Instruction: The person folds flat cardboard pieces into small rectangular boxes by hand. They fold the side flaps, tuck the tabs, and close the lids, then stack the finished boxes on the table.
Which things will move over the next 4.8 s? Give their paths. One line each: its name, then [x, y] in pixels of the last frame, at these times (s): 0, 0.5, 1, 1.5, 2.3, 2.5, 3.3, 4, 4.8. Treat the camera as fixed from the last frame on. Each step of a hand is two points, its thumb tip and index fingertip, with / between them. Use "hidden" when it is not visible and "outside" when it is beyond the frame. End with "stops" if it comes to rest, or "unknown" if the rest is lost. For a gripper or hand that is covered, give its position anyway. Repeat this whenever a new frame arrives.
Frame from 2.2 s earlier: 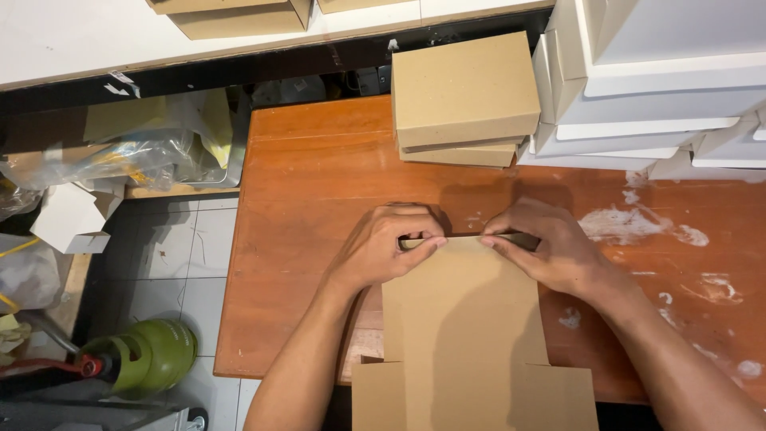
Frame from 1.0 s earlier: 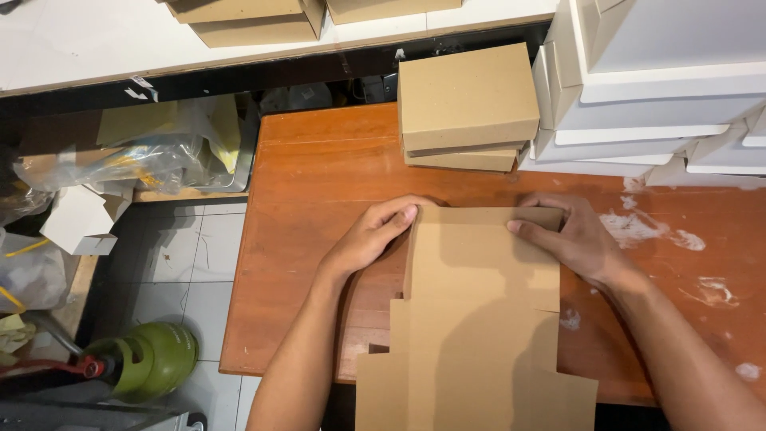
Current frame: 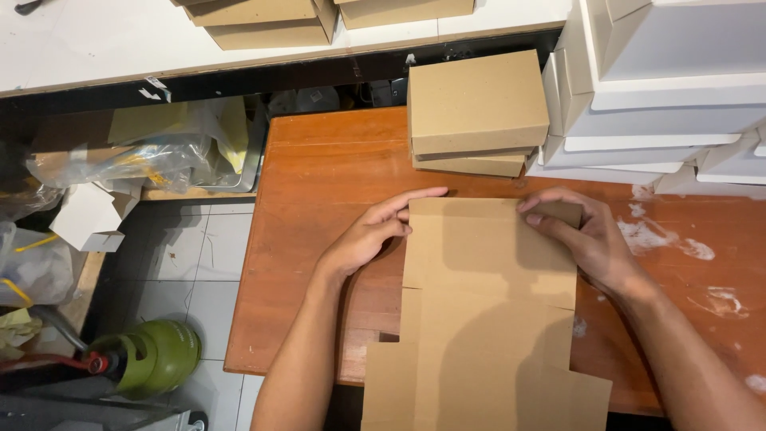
flat brown cardboard box blank: [488, 329] [503, 338] [492, 336] [478, 335] [455, 332] [461, 330] [471, 319] [461, 308] [491, 313]
left hand: [405, 229]/[442, 188] [415, 233]/[440, 226] [418, 218]/[444, 203] [430, 216]/[442, 213] [426, 210]/[439, 200] [423, 207]/[438, 215] [437, 229]/[445, 226] [427, 213]/[448, 209] [414, 198]/[439, 188]
right hand: [530, 217]/[522, 212] [531, 219]/[524, 212] [526, 219]/[518, 213] [576, 197]/[524, 204] [514, 224]/[497, 221] [522, 230]/[505, 234] [547, 195]/[521, 209] [527, 216]/[510, 203] [533, 212]/[511, 198]

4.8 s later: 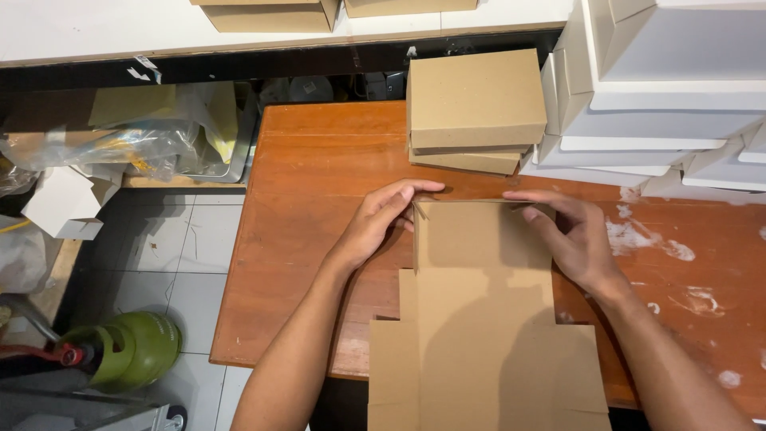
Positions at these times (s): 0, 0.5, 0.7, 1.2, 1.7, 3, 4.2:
flat brown cardboard box blank: [485, 305] [486, 299] [483, 296] [487, 291] [470, 267] [474, 269] [478, 263]
left hand: [413, 189]/[438, 180] [418, 213]/[434, 192] [421, 207]/[435, 187] [427, 209]/[438, 184] [410, 197]/[410, 156] [426, 216]/[434, 177] [413, 222]/[414, 183]
right hand: [529, 207]/[508, 192] [532, 209]/[532, 175] [536, 200]/[539, 171] [533, 196]/[533, 197] [520, 210]/[521, 210] [542, 204]/[525, 180] [521, 222]/[530, 213]

